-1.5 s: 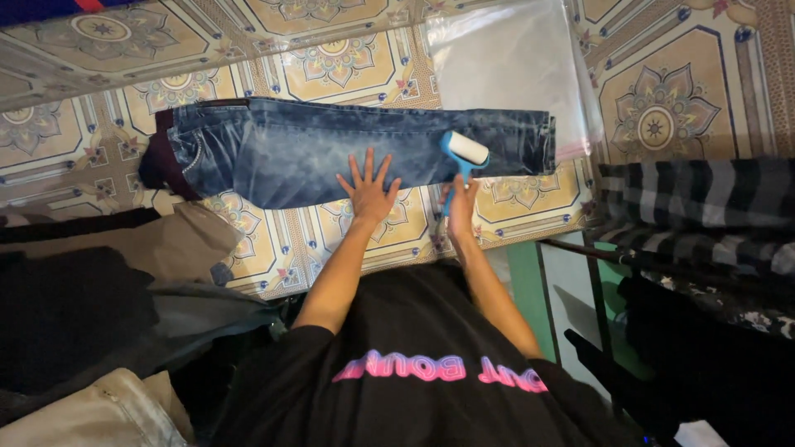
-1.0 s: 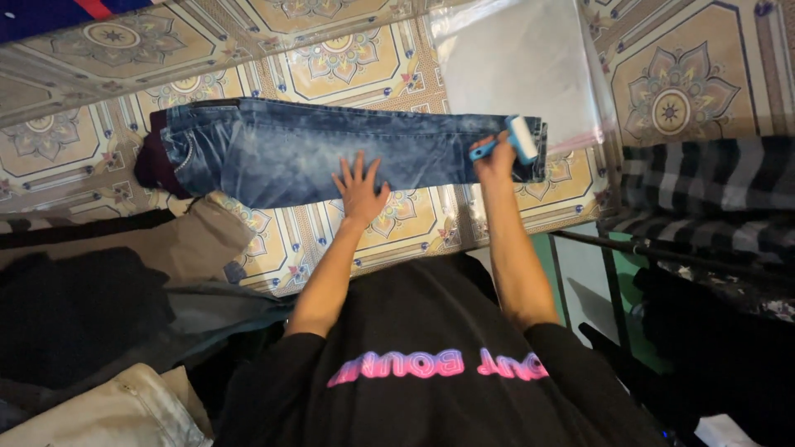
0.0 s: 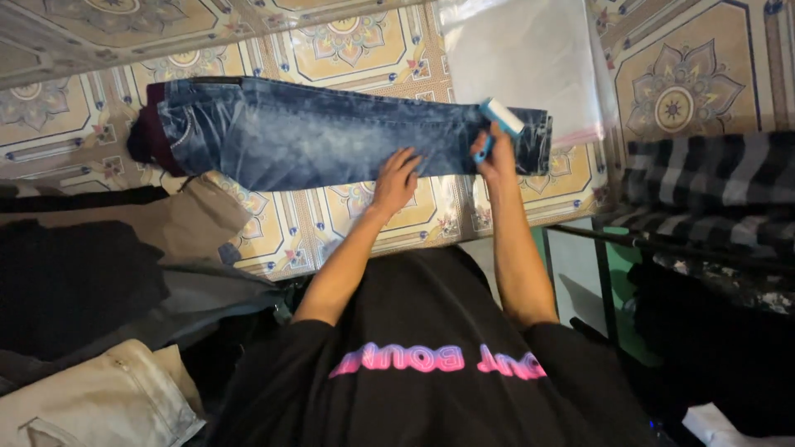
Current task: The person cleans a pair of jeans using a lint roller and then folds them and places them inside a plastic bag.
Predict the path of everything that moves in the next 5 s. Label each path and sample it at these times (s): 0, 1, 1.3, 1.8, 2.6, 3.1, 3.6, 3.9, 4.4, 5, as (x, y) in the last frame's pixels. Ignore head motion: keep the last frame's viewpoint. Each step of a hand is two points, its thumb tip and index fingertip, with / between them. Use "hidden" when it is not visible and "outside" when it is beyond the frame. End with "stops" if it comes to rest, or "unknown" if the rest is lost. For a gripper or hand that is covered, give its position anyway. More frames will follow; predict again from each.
blue lint roller: (498, 124) (402, 121) (404, 178) (369, 154) (327, 101) (359, 74) (319, 145) (319, 141) (271, 90) (358, 150)
faded blue jeans with maroon waistband: (342, 137) (342, 137) (342, 137) (342, 137) (328, 143) (324, 138) (347, 147) stops
left hand: (414, 175)/(422, 157) (365, 176)/(350, 155) (366, 180)/(354, 159) (343, 185)/(334, 165) (229, 186)/(255, 183) (260, 171)/(247, 186) (250, 120)/(221, 102) (246, 111)/(246, 111) (245, 107)/(234, 92) (326, 183)/(303, 161)
right hand: (496, 119)/(491, 130) (406, 134)/(408, 134) (410, 198)/(408, 192) (382, 171)/(378, 170) (347, 129)/(349, 112) (373, 109)/(375, 94) (333, 167)/(337, 152) (332, 157)/(334, 143) (286, 109)/(290, 100) (379, 170)/(379, 154)

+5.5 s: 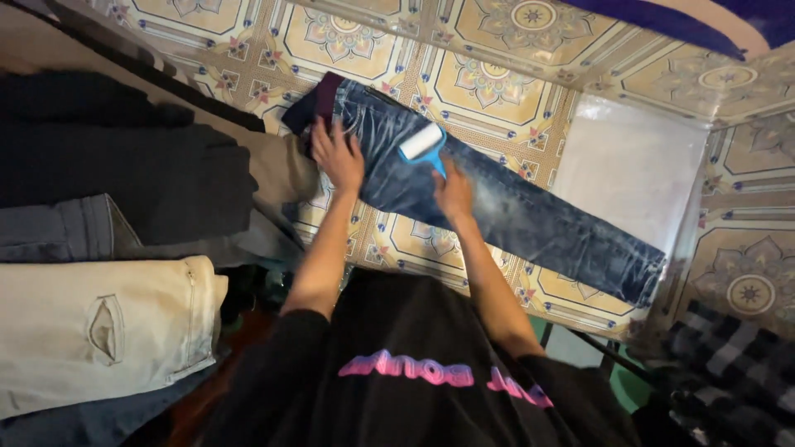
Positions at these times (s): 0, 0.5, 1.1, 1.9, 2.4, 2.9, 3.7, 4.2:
blue lint roller: (425, 148) (440, 177) (439, 178) (405, 164) (436, 191) (408, 163) (366, 138) (330, 124)
left hand: (356, 137)/(339, 118) (350, 113)/(311, 99) (365, 115)/(354, 87) (378, 172)/(370, 153) (373, 178)/(358, 157) (388, 180)/(373, 150) (395, 199)/(395, 190) (354, 177)/(350, 165)
right hand: (436, 173)/(439, 156) (451, 199)/(452, 184) (449, 199)/(451, 187) (418, 182)/(420, 167) (454, 206)/(452, 192) (419, 182)/(425, 166) (383, 157)/(379, 139) (351, 144)/(345, 123)

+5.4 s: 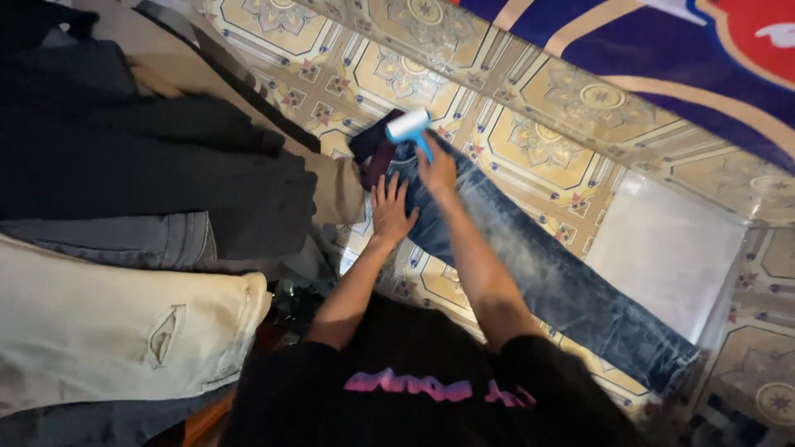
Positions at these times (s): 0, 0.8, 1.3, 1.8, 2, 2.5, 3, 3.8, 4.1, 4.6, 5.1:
blue lint roller: (411, 129) (509, 208) (531, 285) (548, 300) (591, 293) (600, 312) (612, 334) (636, 339) (512, 318) (507, 326) (507, 326)
faded blue jeans with maroon waistband: (509, 246) (509, 246) (509, 246) (509, 246) (509, 246) (509, 246) (509, 246) (509, 246) (509, 246) (509, 246) (530, 250)
left hand: (417, 209)/(407, 180) (478, 263)/(482, 232) (488, 243)/(488, 214) (522, 295)/(531, 261) (521, 296)/(530, 263) (514, 282)/(523, 249) (536, 319)/(558, 303) (529, 313)/(543, 303) (532, 280)/(538, 273) (525, 300)/(531, 291) (495, 285)/(501, 262)
right hand: (418, 151)/(421, 133) (511, 237)/(522, 221) (529, 307)/(530, 306) (539, 308)/(538, 312) (581, 292)/(574, 294) (591, 308)/(581, 313) (612, 324)/(600, 326) (633, 353)/(608, 350) (543, 340)/(533, 351) (593, 356)/(611, 379) (614, 349)/(606, 349)

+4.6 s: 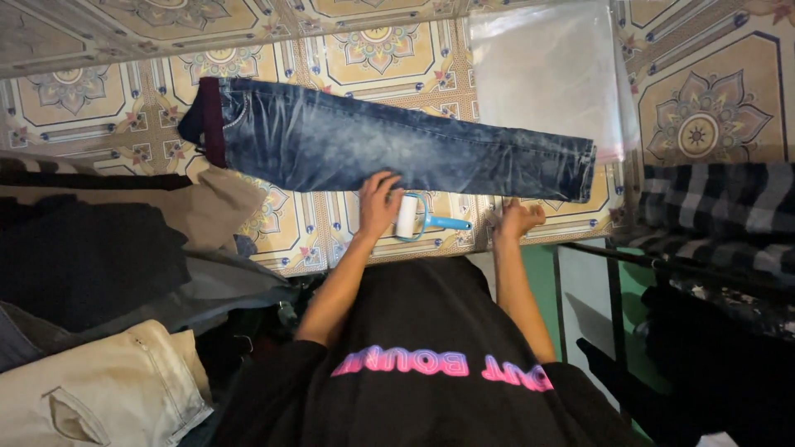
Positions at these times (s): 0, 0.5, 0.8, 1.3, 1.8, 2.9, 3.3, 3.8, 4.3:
blue lint roller: (420, 219) (420, 219) (420, 219) (420, 219) (420, 219) (446, 185) (490, 143) (513, 132) (535, 135)
faded blue jeans with maroon waistband: (383, 147) (377, 145) (377, 146) (396, 178) (384, 145) stops
left hand: (401, 190)/(401, 179) (370, 195)/(353, 173) (329, 173)/(291, 185) (259, 133)/(249, 127) (404, 165)/(394, 139) (403, 174)/(401, 152) (405, 179)/(403, 154) (405, 179)/(402, 154) (408, 181)/(411, 155)
right hand: (513, 198)/(541, 206) (527, 179)/(524, 184) (530, 161)/(543, 171) (547, 158)/(569, 140) (432, 201)/(433, 192) (443, 200)/(442, 202) (478, 144)/(478, 150) (502, 130)/(501, 136) (521, 139)/(522, 143)

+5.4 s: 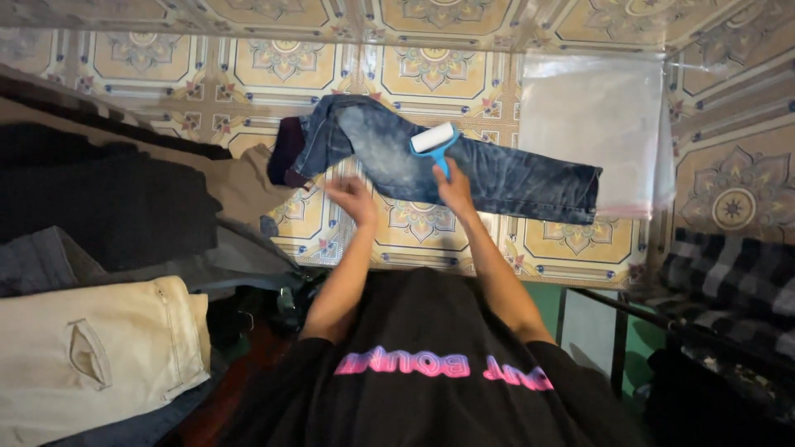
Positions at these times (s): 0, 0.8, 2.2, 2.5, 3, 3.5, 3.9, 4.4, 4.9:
blue lint roller: (435, 144) (470, 154) (413, 155) (384, 127) (361, 139) (354, 143) (343, 148) (317, 134) (301, 104)
faded blue jeans with maroon waistband: (429, 168) (413, 145) (419, 152) stops
left hand: (353, 176)/(336, 175) (320, 56)/(314, 8) (393, 180)/(387, 164) (366, 161)/(345, 148) (352, 160)/(321, 162) (358, 169)/(347, 168) (362, 186)/(360, 182) (321, 164)/(307, 166) (292, 146)/(262, 156)
right hand: (433, 168)/(438, 160) (469, 181)/(477, 170) (426, 169)/(431, 158) (397, 144)/(401, 135) (378, 151)/(378, 137) (373, 150)/(371, 140) (364, 161)/(361, 147) (343, 143)/(337, 133) (321, 124)/(320, 110)

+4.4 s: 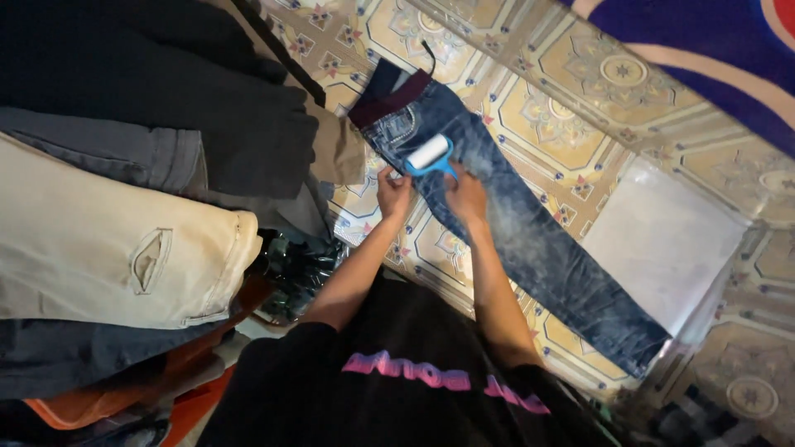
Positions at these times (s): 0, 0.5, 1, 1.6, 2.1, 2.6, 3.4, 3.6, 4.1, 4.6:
blue lint roller: (432, 158) (432, 120) (446, 94) (397, 80) (375, 69) (467, 147) (547, 179) (539, 247) (558, 331) (558, 331)
faded blue jeans with maroon waistband: (502, 221) (502, 221) (502, 221) (502, 221) (502, 221) (502, 221) (502, 221) (502, 221) (502, 221) (509, 196)
left hand: (410, 176)/(394, 169) (395, 149)/(361, 143) (395, 151)/(381, 128) (427, 179)/(415, 150) (422, 173)/(409, 148) (435, 186)/(434, 155) (484, 238)/(494, 210) (481, 235)/(495, 205) (515, 242)/(527, 225) (550, 287)/(560, 275)
right hand: (450, 177)/(448, 163) (441, 151)/(446, 136) (448, 121)/(455, 108) (406, 111)/(409, 101) (384, 102)/(385, 88) (459, 176)/(470, 166) (518, 185)/(525, 180) (514, 257)/(517, 244) (563, 306)/(580, 306) (623, 332)/(650, 362)

